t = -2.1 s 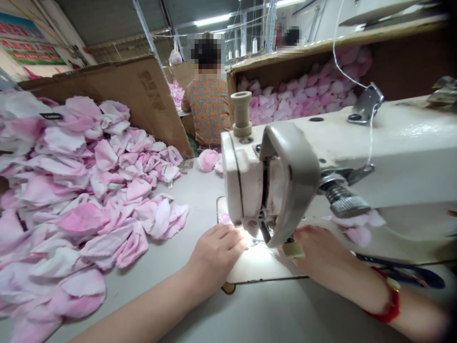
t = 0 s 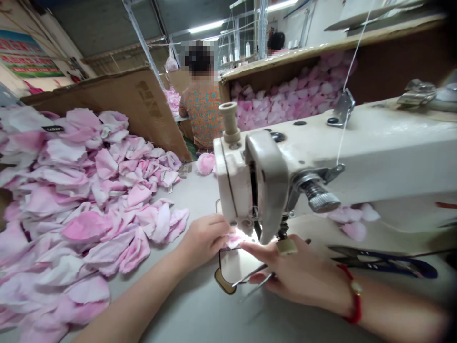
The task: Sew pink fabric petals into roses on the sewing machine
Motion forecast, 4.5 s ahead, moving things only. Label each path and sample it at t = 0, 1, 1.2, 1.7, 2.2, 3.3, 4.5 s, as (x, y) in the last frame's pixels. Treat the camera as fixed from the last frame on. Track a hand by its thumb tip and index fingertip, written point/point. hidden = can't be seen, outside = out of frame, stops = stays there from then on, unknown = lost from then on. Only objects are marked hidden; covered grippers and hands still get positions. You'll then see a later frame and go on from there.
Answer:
pink fabric rose: (233, 238) (239, 248) (238, 241) (234, 232) (238, 236) (244, 247) (239, 234)
metal tweezers: (255, 279) (254, 281) (267, 294) (258, 278) (255, 269) (263, 296) hidden
left hand: (229, 233)/(234, 236) (237, 249)/(247, 249) (239, 255)/(245, 254) (250, 252)/(248, 246) (232, 238)/(236, 240) (238, 253)/(249, 252) (238, 246)/(246, 242)
right hand: (258, 271)/(242, 241) (262, 261)/(247, 248) (261, 276)/(240, 258) (262, 264)/(246, 253) (269, 260)/(245, 246) (267, 275)/(246, 261) (276, 235)/(286, 244)

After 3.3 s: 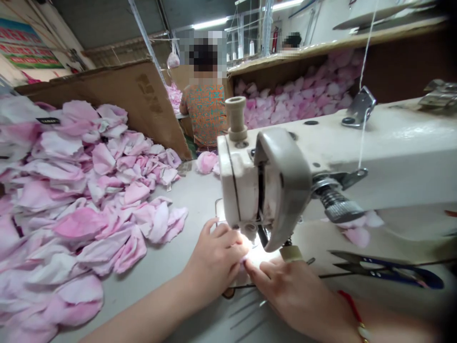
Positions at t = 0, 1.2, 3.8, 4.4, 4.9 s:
pink fabric rose: (244, 250) (239, 237) (238, 238) (237, 236) (236, 241)
left hand: (238, 256)/(249, 255) (238, 249)/(246, 245) (234, 248)/(247, 239) (232, 247)/(247, 242) (231, 252)/(239, 251)
right hand: (267, 280)/(245, 264) (277, 239)/(287, 248) unknown

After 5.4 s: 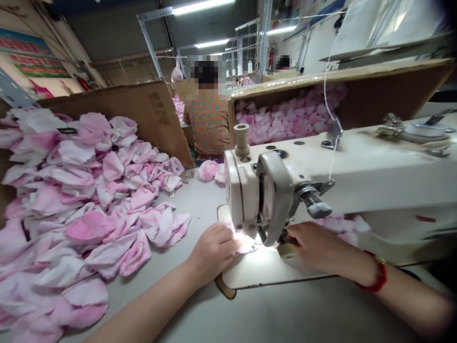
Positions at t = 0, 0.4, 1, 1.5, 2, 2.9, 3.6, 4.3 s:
pink fabric rose: (240, 240) (241, 243) (244, 246) (244, 243) (244, 245) (235, 233) (233, 232) (233, 228)
left hand: (238, 244)/(240, 252) (251, 254)/(245, 256) (241, 246)/(250, 252) (245, 250)/(248, 251) (240, 253)/(250, 254) (242, 253)/(251, 248) (242, 253)/(248, 246) (241, 248)/(249, 245)

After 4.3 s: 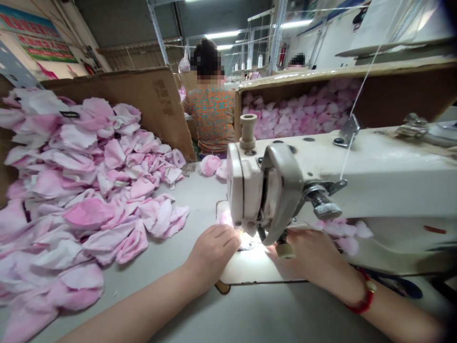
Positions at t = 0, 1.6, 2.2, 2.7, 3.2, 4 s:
pink fabric rose: (231, 225) (220, 245) (221, 243) (242, 315) (235, 317) (212, 178)
metal tweezers: (257, 249) outside hidden hidden (328, 310) (305, 319)
left hand: (238, 245)/(246, 242) (217, 266)/(226, 267) (216, 263)/(228, 263) (222, 303)/(223, 295) (208, 301)/(212, 297) (153, 216)/(148, 209)
right hand: (274, 244)/(283, 245) (408, 325)/(366, 276) unknown

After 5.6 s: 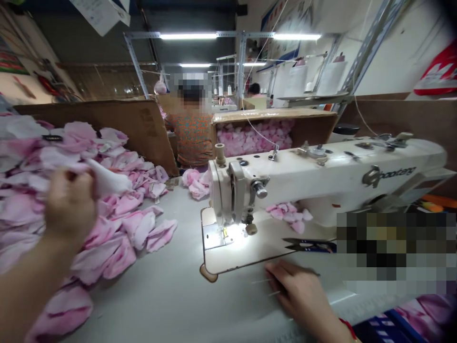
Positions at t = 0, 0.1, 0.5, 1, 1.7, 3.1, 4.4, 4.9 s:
metal tweezers: (273, 287) (276, 285) (241, 277) (245, 320) (237, 306) (239, 308) hidden hidden
pink fabric petal: (106, 179) (157, 218) (222, 266) (225, 279) (229, 258) (230, 262) (230, 266) (229, 266)
left hand: (106, 180)/(113, 184) (148, 203)/(155, 205) (219, 262)/(226, 255) (229, 301)/(232, 250) (217, 279)/(225, 290) (225, 272)/(235, 270) (223, 266)/(228, 266) (222, 264)/(229, 267)
right hand: (277, 277)/(266, 270) (277, 277)/(266, 269) (243, 277)/(234, 253) (258, 285)/(235, 269) (249, 280)/(235, 273) (254, 294)/(233, 276) unknown

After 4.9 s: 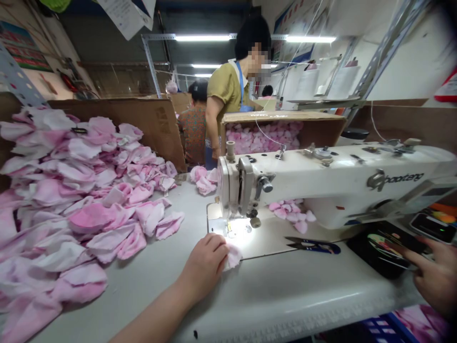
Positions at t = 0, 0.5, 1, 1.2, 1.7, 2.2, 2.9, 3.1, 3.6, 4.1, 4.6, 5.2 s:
metal tweezers: hidden (343, 305) (232, 299) (233, 308) (235, 296) (234, 296) (235, 296) (235, 297) (235, 297) (237, 295) stops
pink fabric petal: (231, 255) (232, 256) (225, 253) (225, 261) (228, 261) (220, 261) (221, 260) (221, 262) (220, 262) (221, 261) (220, 260) (222, 257)
pink fabric petal: (170, 225) (170, 225) (170, 225) (170, 225) (170, 225) (169, 229) (173, 229) (182, 252) (181, 269) (172, 248) stops
pink fabric petal: (151, 215) (151, 215) (151, 215) (151, 215) (151, 215) (151, 215) (151, 215) (151, 215) (151, 215) (151, 218) (157, 230) (157, 230)
pink fabric petal: hidden hidden hidden hidden hidden hidden hidden hidden hidden hidden (142, 203) (199, 295)
left hand: (226, 253)/(232, 257) (226, 255)/(233, 254) (223, 251)/(227, 241) (227, 249)/(226, 245) (225, 246)/(225, 241) (160, 225)/(163, 224) (179, 223)/(181, 231) (188, 261)/(193, 263) (175, 286)/(190, 261) (144, 221)/(141, 217) (137, 188)/(139, 189) (192, 319)/(209, 307)

